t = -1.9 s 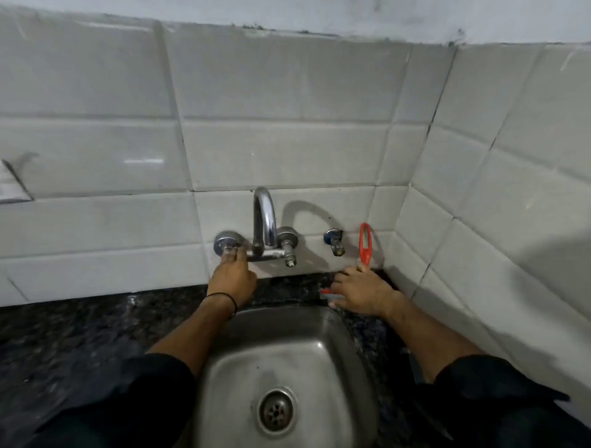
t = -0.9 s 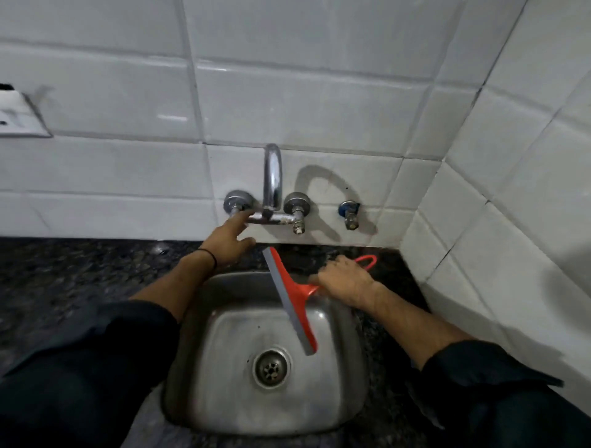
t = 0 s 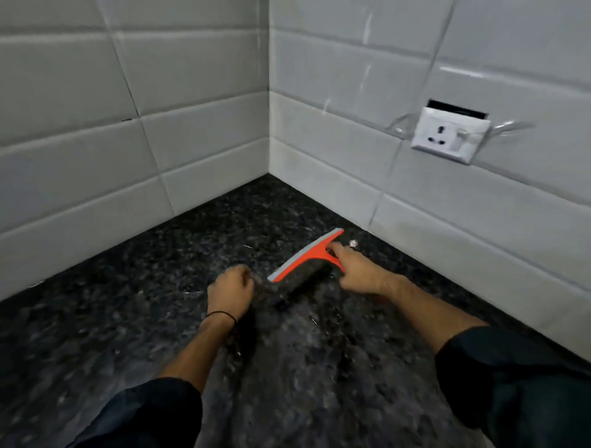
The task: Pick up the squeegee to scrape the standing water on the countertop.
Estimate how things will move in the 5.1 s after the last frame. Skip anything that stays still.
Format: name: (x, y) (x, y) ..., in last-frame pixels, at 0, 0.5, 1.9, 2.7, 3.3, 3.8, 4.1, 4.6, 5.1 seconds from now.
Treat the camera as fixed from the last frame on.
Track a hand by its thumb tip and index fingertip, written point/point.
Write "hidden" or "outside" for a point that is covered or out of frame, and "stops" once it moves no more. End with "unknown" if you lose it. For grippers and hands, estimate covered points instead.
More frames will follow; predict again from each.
orange squeegee with grey blade: (320, 253) (246, 182) (298, 222) (228, 231) (292, 259) (102, 266) (130, 282) (327, 314) (308, 236)
left hand: (249, 277)/(249, 273) (229, 240)/(215, 227) (194, 267)/(185, 256) (188, 278)/(172, 261) (162, 334)/(136, 314) (153, 350)/(108, 339) (132, 363)/(89, 342) (212, 346)/(196, 319) (267, 304)/(251, 280)
right hand: (336, 284)/(329, 254) (262, 193)/(253, 183) (316, 236)/(306, 229) (255, 237)/(245, 233) (316, 262)/(290, 257) (132, 261)/(121, 262) (162, 273)/(151, 274) (365, 303)/(326, 306) (332, 239)/(311, 232)

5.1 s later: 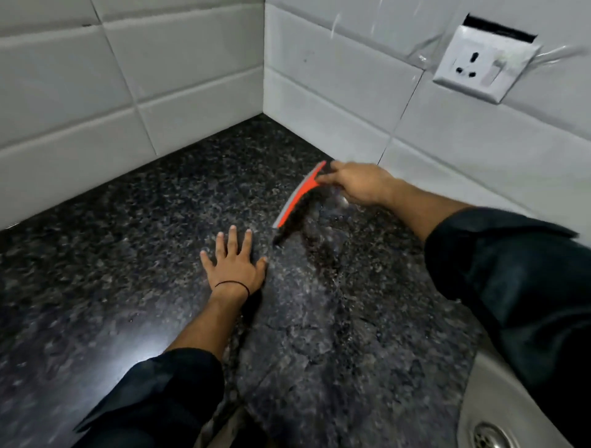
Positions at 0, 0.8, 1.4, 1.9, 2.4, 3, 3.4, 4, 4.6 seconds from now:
orange squeegee with grey blade: (312, 184) (246, 172) (428, 242) (457, 247) (309, 247) (483, 331) (437, 322) (309, 353) (540, 432)
left hand: (265, 255)/(247, 230) (267, 249)/(247, 227) (319, 266)/(305, 243) (323, 269)/(309, 246) (265, 328)/(248, 300) (267, 334)/(246, 307) (267, 389)/(249, 351) (231, 438)/(202, 398) (379, 413)/(364, 369)
right hand: (338, 188)/(315, 180) (272, 175)/(253, 166) (458, 251)/(429, 238) (500, 257)/(469, 240) (340, 247)/(309, 242) (522, 348)/(503, 330) (485, 338)/(436, 318) (349, 351)/(325, 344) outside/(539, 416)

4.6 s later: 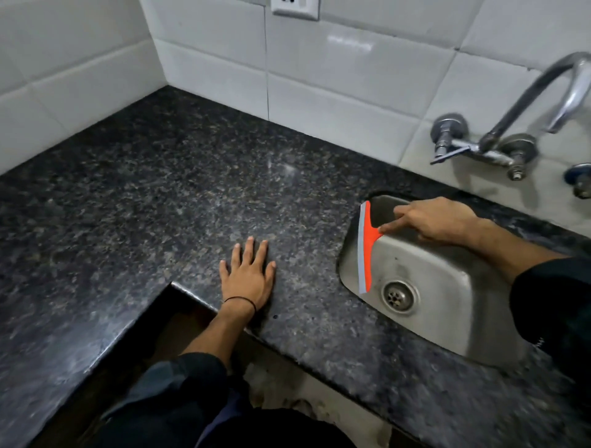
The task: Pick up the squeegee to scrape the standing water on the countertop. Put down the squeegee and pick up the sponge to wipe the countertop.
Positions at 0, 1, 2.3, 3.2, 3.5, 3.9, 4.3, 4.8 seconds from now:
orange squeegee with grey blade: (375, 234) (266, 141) (441, 187) (412, 267) (423, 264) (488, 262) outside outside
left hand: (273, 260)/(263, 239) (277, 214)/(265, 192) (342, 238)/(337, 214) (334, 227)/(335, 216) (357, 228)/(356, 224) (442, 219)/(446, 212) (525, 200)/(549, 171) (520, 201)/(537, 155)
right hand: (414, 228)/(372, 223) (290, 135)/(268, 133) (426, 207)/(442, 187) (422, 281)/(410, 263) (420, 280)/(414, 267) (556, 228)/(484, 248) outside outside

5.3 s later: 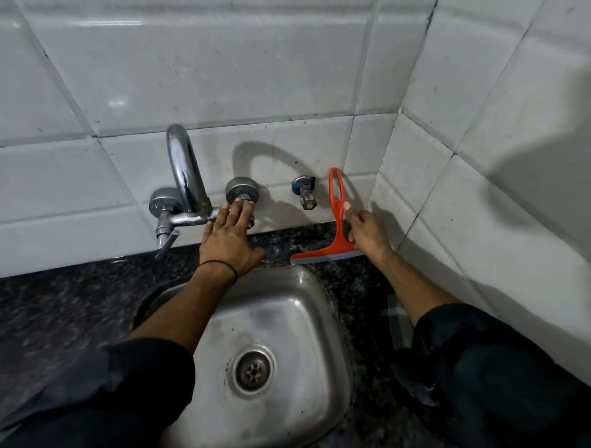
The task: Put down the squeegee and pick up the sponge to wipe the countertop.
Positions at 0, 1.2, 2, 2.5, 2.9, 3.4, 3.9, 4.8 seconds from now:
dark checkered cloth sponge: (398, 321) (412, 315) (94, 385) outside outside outside outside outside
left hand: (261, 247)/(248, 198) (367, 384)/(360, 342) (24, 424)/(41, 415) outside outside outside outside outside
right hand: (345, 203)/(349, 231) (407, 337)/(390, 306) (107, 380)/(77, 354) outside outside outside outside outside

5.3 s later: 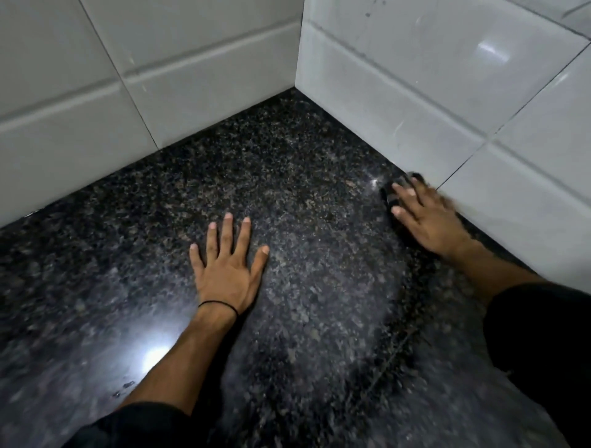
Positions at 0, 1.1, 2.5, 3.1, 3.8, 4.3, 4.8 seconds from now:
dark checkered cloth sponge: (405, 196) (221, 147) (72, 221) (35, 232) (137, 253) (63, 362) outside
left hand: (263, 247)/(244, 218) (76, 248)/(56, 227) (117, 206)/(99, 183) (67, 235)/(55, 210) (166, 268)/(157, 236) (103, 376)/(90, 331) outside/(229, 442)
right hand: (397, 203)/(398, 180) (200, 160)/(210, 138) (188, 206)/(191, 185) (184, 208)/(191, 188) (272, 294)/(276, 263) (225, 414)/(221, 364) (316, 429)/(311, 375)

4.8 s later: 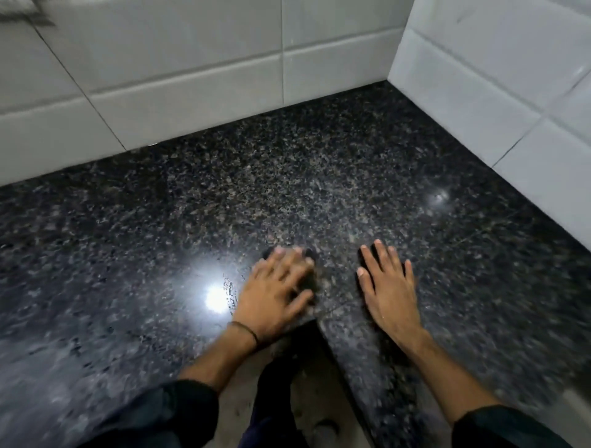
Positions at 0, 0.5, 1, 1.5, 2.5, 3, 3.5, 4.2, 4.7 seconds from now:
dark checkered cloth sponge: (290, 271) (375, 274) (429, 254) (472, 227) (481, 190) (434, 214) (474, 300) (506, 232) (581, 296)
left hand: (307, 293)/(307, 262) (392, 302)/(393, 271) (443, 283)/(450, 256) (481, 251)/(493, 231) (492, 212)/(498, 193) (447, 236)/(448, 213) (450, 256)/(453, 238) (446, 262)/(450, 237) (446, 262)/(452, 237)
right hand: (363, 269)/(365, 248) (414, 274)/(414, 257) (500, 268)/(514, 257) (514, 247)/(530, 239) (524, 251)/(533, 239) (528, 290)/(537, 275) (489, 290)/(512, 280) (472, 228)/(489, 211) (544, 281)/(568, 271)

